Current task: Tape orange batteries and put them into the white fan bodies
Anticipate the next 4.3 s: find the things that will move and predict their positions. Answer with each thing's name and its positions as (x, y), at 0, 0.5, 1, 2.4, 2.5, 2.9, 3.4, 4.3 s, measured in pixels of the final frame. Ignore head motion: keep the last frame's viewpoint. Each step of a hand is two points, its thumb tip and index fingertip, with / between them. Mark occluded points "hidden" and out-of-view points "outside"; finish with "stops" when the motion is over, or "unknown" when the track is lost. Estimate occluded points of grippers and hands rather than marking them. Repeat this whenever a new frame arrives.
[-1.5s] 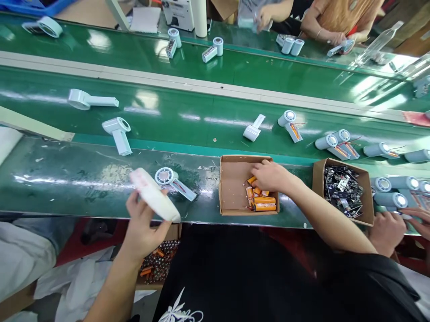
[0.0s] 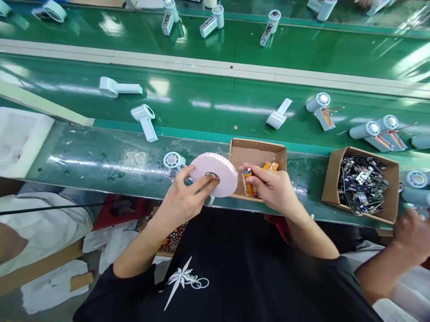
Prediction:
white tape roll: (214, 175) (217, 177) (145, 179) (139, 186) stops
white fan body: (279, 114) (279, 114) (279, 114) (280, 126) (282, 126) (282, 126) (277, 123) (284, 124)
white fan body: (145, 121) (145, 121) (145, 121) (145, 121) (145, 121) (145, 121) (163, 135) (146, 99)
white fan body: (119, 88) (119, 88) (119, 88) (119, 88) (119, 88) (119, 88) (119, 88) (146, 86)
orange battery: (248, 182) (261, 169) (336, 162) (293, 116) (287, 119) (280, 132) (284, 129) hidden
left hand: (203, 191)/(220, 180) (233, 193)/(227, 177) (161, 191)/(146, 178) (274, 120)/(274, 120) (276, 118)/(276, 118) (283, 117)/(282, 119) (186, 114)/(183, 107) (168, 101)/(163, 90)
right hand: (247, 177)/(238, 168) (257, 169)/(266, 155) (336, 164)/(354, 156) (289, 123)/(289, 110) (285, 124)/(283, 114) (275, 131)/(275, 126) (282, 129)/(278, 127) (290, 130)/(285, 130)

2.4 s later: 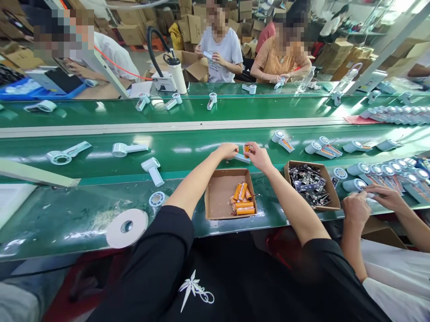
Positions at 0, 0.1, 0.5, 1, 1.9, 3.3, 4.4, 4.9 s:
white fan body: (240, 157) (240, 156) (241, 156) (238, 155) (243, 155) (254, 154) (261, 154) (254, 153)
white fan body: (153, 170) (153, 170) (153, 170) (153, 176) (138, 156) (153, 159) (178, 184) (170, 185)
white fan body: (128, 149) (128, 149) (128, 149) (128, 149) (142, 148) (163, 148) (188, 178) (182, 174)
orange battery: (248, 148) (246, 151) (245, 161) (247, 158) hidden hidden hidden hidden
left hand: (237, 153)/(238, 154) (238, 151)/(239, 152) (242, 150)/(243, 151) (169, 161)/(166, 156) (153, 154)/(149, 147) (162, 152)/(163, 152) (180, 189)/(190, 178) (130, 246)/(131, 231)
right hand: (245, 153)/(243, 146) (244, 155)/(241, 149) (240, 161)/(240, 158) (244, 159)/(242, 158) (251, 158)/(249, 158) (261, 157)/(259, 156) (268, 156)/(266, 155) (248, 166)/(246, 167)

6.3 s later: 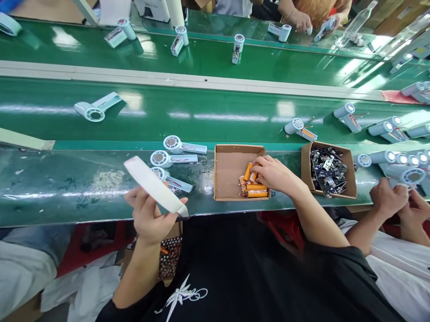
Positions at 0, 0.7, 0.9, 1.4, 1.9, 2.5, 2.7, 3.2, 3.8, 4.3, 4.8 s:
white tape roll: (155, 186) (200, 181) (204, 180) (214, 181) (216, 182) (216, 174) (212, 169) (140, 194) (101, 198) stops
white fan body: (183, 146) (183, 146) (183, 146) (183, 146) (183, 146) (183, 146) (183, 146) (183, 146) (190, 147) (217, 129) (223, 129)
orange battery: (253, 176) (248, 172) (261, 161) (261, 175) (247, 175) (245, 170) (253, 166) (315, 144) (312, 173) (288, 148) (249, 147)
left hand: (182, 197)/(169, 186) (195, 194)/(203, 187) (198, 194)/(205, 187) (205, 192)/(216, 188) (208, 191)/(221, 184) (207, 186)/(224, 178) (211, 185)/(220, 171) (155, 213)/(152, 200) (187, 151)/(188, 152) (210, 130)/(212, 132) (219, 132)/(221, 133)
right hand: (260, 177)/(253, 173) (250, 174)/(241, 170) (261, 162)/(263, 140) (256, 178)/(265, 168) (244, 178)/(243, 166) (241, 177)/(239, 162) (247, 170)/(254, 161) (318, 145)/(335, 132) (309, 175)/(328, 163) (286, 152)/(299, 139) (251, 149)/(256, 136)

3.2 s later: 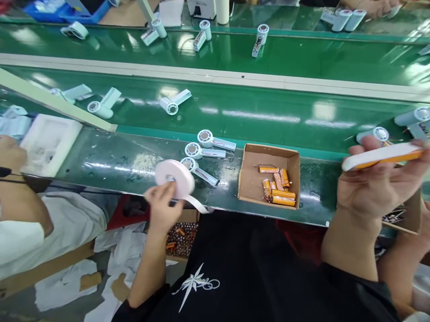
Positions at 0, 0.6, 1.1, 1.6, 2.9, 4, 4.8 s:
white tape roll: (175, 179) (144, 176) stops
white fan body: (215, 140) (220, 142) (248, 127) (254, 128) (262, 127) (272, 125) (311, 132)
orange battery: (383, 158) (361, 191) (329, 157) (282, 150) (266, 131) (275, 128) (321, 137)
left hand: (183, 198)/(183, 186) (217, 146)/(218, 146) (241, 127)/(243, 130) (250, 130)/(251, 131) (265, 118)/(266, 120) (275, 118)/(275, 119) (183, 151)/(185, 149)
right hand: (384, 159)/(418, 147) (359, 193)/(392, 183) (333, 163)/(352, 149) (289, 153)/(296, 139) (264, 134)/(261, 128) (274, 128)/(271, 128) (326, 144)/(321, 139)

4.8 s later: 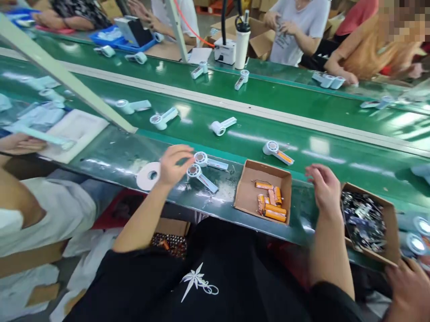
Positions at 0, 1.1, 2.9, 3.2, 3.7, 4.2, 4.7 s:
white fan body: (223, 126) (223, 126) (223, 126) (223, 126) (267, 146) (269, 149) (274, 150)
orange battery: (263, 185) (263, 185) (340, 193) (340, 198) (366, 227) (291, 148) (276, 152)
right hand: (313, 168)/(309, 164) (260, 186)/(259, 179) (344, 193)/(357, 192) (340, 198)/(355, 198) (360, 226)/(376, 225) (284, 151)/(287, 142) (270, 156)/(268, 149)

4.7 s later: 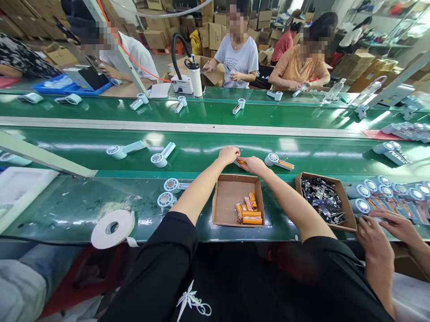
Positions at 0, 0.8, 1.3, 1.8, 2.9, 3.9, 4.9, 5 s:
white tape roll: (113, 228) (114, 227) (174, 212) hidden (210, 215) (209, 231) (119, 221) (119, 221)
white fan body: (176, 185) (176, 185) (176, 185) (176, 185) (176, 185) (176, 185) (233, 156) (237, 160)
white fan body: (239, 161) (243, 157) (273, 159) stops
orange battery: hidden hidden hidden hidden (226, 201) (308, 177) (276, 166) (264, 159)
left hand: (237, 156)/(238, 158) (118, 242)/(117, 235) (167, 227)/(168, 221) unknown
right hand: (240, 166)/(237, 161) (244, 162)/(243, 158) (183, 254)/(187, 250) (229, 208)/(236, 203) (234, 213)/(234, 212) (296, 180)/(311, 172) (275, 171)/(282, 159) (263, 161)/(269, 150)

